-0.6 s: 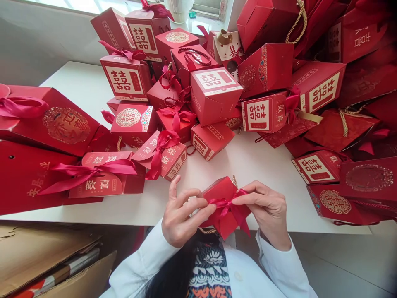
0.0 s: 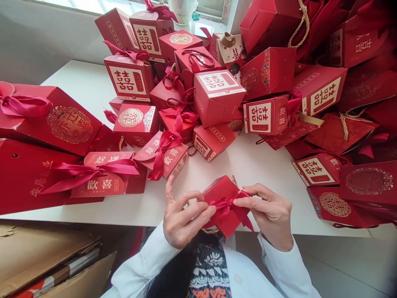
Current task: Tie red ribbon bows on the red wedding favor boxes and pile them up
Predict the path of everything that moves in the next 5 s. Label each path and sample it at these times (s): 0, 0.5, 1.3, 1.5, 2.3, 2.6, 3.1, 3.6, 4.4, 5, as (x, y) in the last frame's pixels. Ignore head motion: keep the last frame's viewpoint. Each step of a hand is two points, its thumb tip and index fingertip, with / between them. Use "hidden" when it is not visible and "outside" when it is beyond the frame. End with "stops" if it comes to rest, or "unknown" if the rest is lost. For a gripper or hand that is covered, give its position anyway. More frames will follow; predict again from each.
left hand: (204, 206)/(217, 212) (237, 203)/(235, 203) (232, 201)/(232, 208) (228, 202)/(232, 200) (209, 195)/(214, 197) (224, 219)/(220, 198) (229, 201)/(227, 204) (232, 205)/(227, 196) (224, 195)/(221, 185) (215, 187)/(214, 187)
right hand: (245, 198)/(233, 202) (243, 194)/(233, 199) (242, 189)/(237, 196) (243, 189)/(236, 189) (226, 242)/(215, 243) (253, 211)/(254, 199) (228, 226)/(259, 184) (239, 218)/(252, 175) (244, 213)/(248, 196) (238, 193)/(239, 184)

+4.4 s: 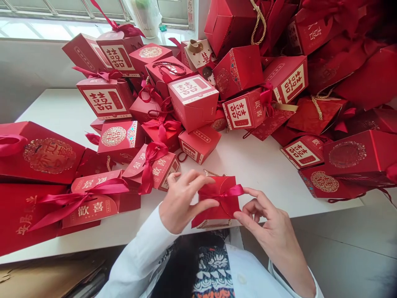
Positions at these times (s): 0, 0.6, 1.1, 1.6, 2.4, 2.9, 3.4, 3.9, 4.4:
left hand: (216, 195)/(212, 186) (206, 189)/(206, 190) (202, 189)/(200, 186) (203, 187)/(209, 185) (217, 193)/(219, 201) (205, 187)/(195, 195) (205, 186)/(202, 195) (212, 191)/(206, 187) (224, 195)/(220, 198)
right hand: (238, 208)/(240, 191) (229, 191)/(229, 181) (232, 192)/(239, 175) (231, 191)/(241, 175) (229, 188)/(239, 174) (226, 193)/(232, 179) (228, 190)/(233, 176) stops

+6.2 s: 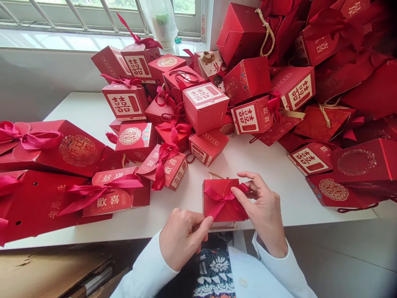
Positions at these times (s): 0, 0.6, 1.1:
left hand: (213, 217)/(204, 246) (211, 190)/(198, 198) (231, 227)/(226, 180)
right hand: (236, 187)/(238, 178) (241, 180)/(243, 171) (255, 177)/(247, 168)

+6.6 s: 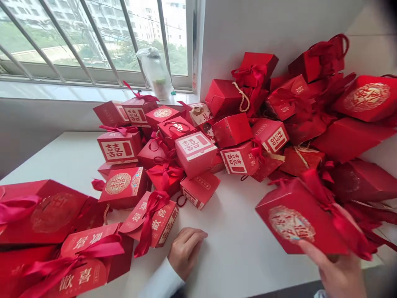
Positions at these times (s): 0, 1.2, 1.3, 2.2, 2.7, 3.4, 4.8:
red favor box with round emblem and dark red ribbon: hidden (222, 240) (220, 240) (221, 239) (216, 242) (212, 246) (212, 239)
left hand: (199, 240)/(207, 240) (207, 241)/(211, 241) (206, 240)/(207, 240) (222, 248)/(226, 231) (213, 223)/(213, 228) (213, 289)/(195, 215) (215, 268)/(196, 207)

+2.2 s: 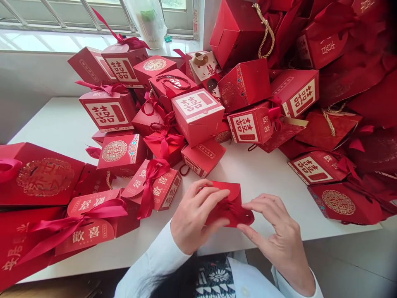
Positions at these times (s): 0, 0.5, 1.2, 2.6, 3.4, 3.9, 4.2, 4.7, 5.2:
red favor box with round emblem and dark red ribbon: (223, 205) (218, 207) (213, 211) (213, 204) (214, 210) stops
left hand: (224, 213)/(229, 198) (215, 190)/(215, 195) (213, 246)/(195, 182) (216, 228)/(197, 175) (202, 232)/(194, 193) (210, 208)/(212, 210) (209, 209)/(210, 211) (200, 225)/(201, 223) (219, 207)/(223, 209)
right hand: (242, 220)/(244, 209) (239, 219)/(236, 216) (235, 248)/(235, 177) (216, 230)/(241, 178) (244, 226)/(239, 195) (234, 200)/(233, 203) (235, 199)/(235, 203) (235, 198)/(235, 202) (237, 195)/(236, 201)

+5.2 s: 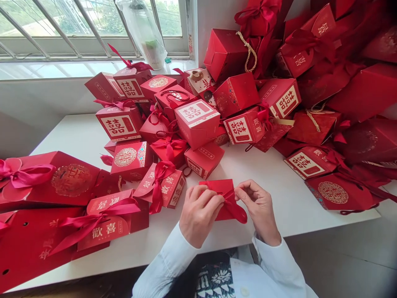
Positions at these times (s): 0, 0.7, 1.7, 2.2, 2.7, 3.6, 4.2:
left hand: (221, 199)/(225, 201) (214, 209)/(205, 203) (209, 185)/(209, 180) (201, 180)/(201, 175) (219, 220)/(210, 213) (225, 200)/(230, 204) (219, 210)/(211, 200)
right hand: (237, 188)/(237, 194) (245, 188)/(244, 180) (226, 200)/(224, 197) (225, 197)/(223, 198) (237, 216)/(240, 208) (233, 206)/(232, 210) (230, 208)/(235, 206)

